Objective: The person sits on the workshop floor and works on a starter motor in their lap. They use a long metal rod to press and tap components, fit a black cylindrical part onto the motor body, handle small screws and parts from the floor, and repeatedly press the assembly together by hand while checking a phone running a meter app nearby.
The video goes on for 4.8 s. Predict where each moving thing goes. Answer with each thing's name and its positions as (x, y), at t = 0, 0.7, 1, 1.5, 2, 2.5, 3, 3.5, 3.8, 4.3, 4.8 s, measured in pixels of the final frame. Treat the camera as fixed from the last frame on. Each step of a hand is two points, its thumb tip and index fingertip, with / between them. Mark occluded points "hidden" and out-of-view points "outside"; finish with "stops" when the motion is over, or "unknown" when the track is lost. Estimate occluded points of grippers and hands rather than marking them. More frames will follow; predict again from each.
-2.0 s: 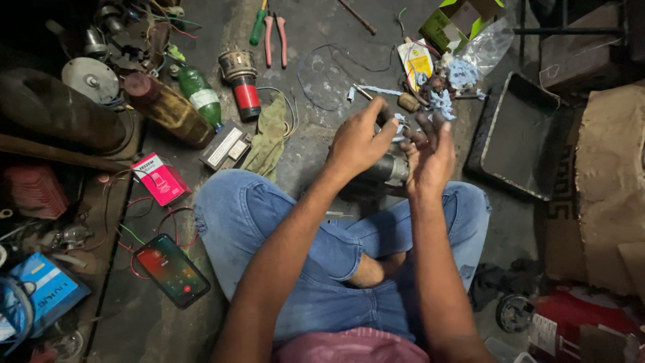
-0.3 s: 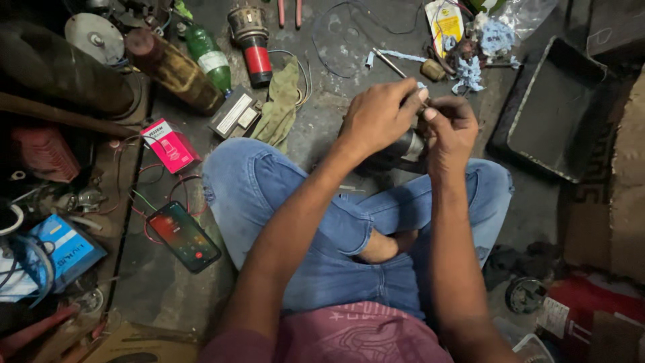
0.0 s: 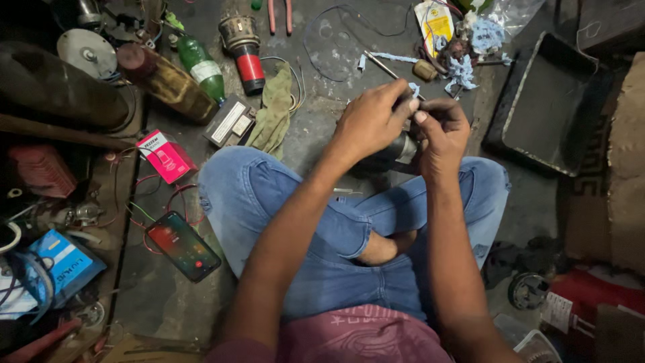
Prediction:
starter motor: (393, 154) (393, 154) (393, 154) (393, 154) (393, 154) (389, 157) (389, 154) (381, 160) (384, 154) (381, 158) (374, 155)
long metal T-handle socket wrench: (389, 71) (389, 71) (389, 71) (389, 71) (389, 71) (389, 71) (389, 71) (389, 71) (389, 71) (404, 86) (419, 106)
left hand: (418, 100)/(405, 96) (423, 100)/(406, 96) (420, 99)/(406, 89) (423, 97)/(409, 96) (427, 130)/(411, 105) (418, 150)/(408, 123) (421, 142)/(406, 120) (421, 150)/(411, 115) (404, 165)/(416, 127) (398, 162)/(420, 146) (408, 160)/(422, 143)
right hand: (421, 114)/(429, 108) (422, 111)/(432, 107) (422, 111)/(432, 106) (424, 110)/(434, 107) (452, 114)/(457, 106) (425, 173)/(430, 165) (412, 169)/(418, 163) (414, 159)/(430, 148) (457, 143)/(462, 135) (431, 89)/(420, 89) (444, 105)/(441, 112)

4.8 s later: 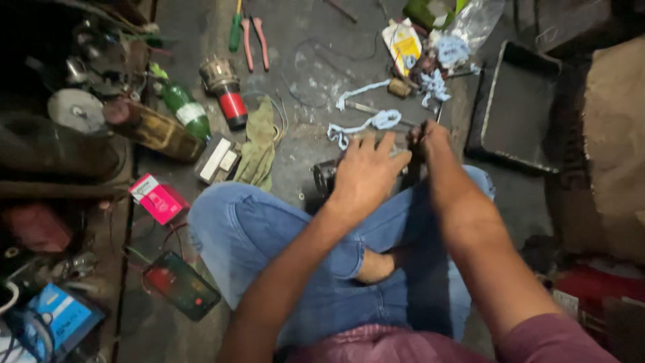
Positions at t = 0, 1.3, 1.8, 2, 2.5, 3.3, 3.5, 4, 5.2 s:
long metal T-handle socket wrench: (399, 121) (448, 153) (439, 140) (443, 142) (434, 143) (453, 156) (458, 161) (459, 171) (461, 179)
left hand: (392, 175)/(403, 157) (381, 185)/(383, 142) (366, 164)/(371, 143) (374, 166)/(379, 143) (370, 170)/(374, 133) (365, 165)/(374, 139) (369, 173)/(379, 145) (372, 172)/(379, 142) (373, 172)/(383, 140)
right hand: (425, 116)/(423, 123) (507, 142)/(495, 135) (493, 123)/(481, 119) (500, 115)/(486, 118) (478, 115)/(477, 116) (508, 136)/(503, 141) (526, 160)/(519, 137) (523, 165)/(521, 174) (527, 174)/(516, 181)

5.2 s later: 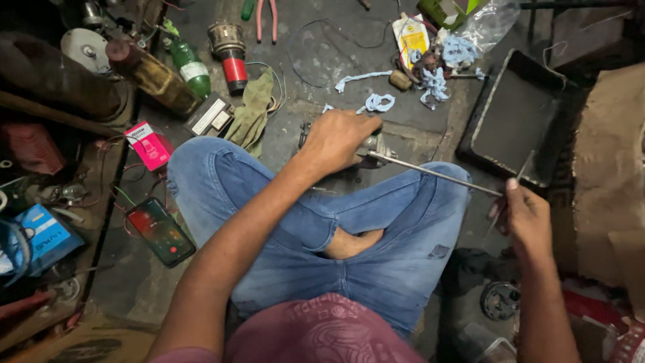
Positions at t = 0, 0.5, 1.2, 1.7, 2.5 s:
right hand: (514, 185)/(503, 192) (504, 205)/(510, 215) (500, 212)/(508, 187) (510, 193)/(492, 207) (510, 198)/(496, 219)

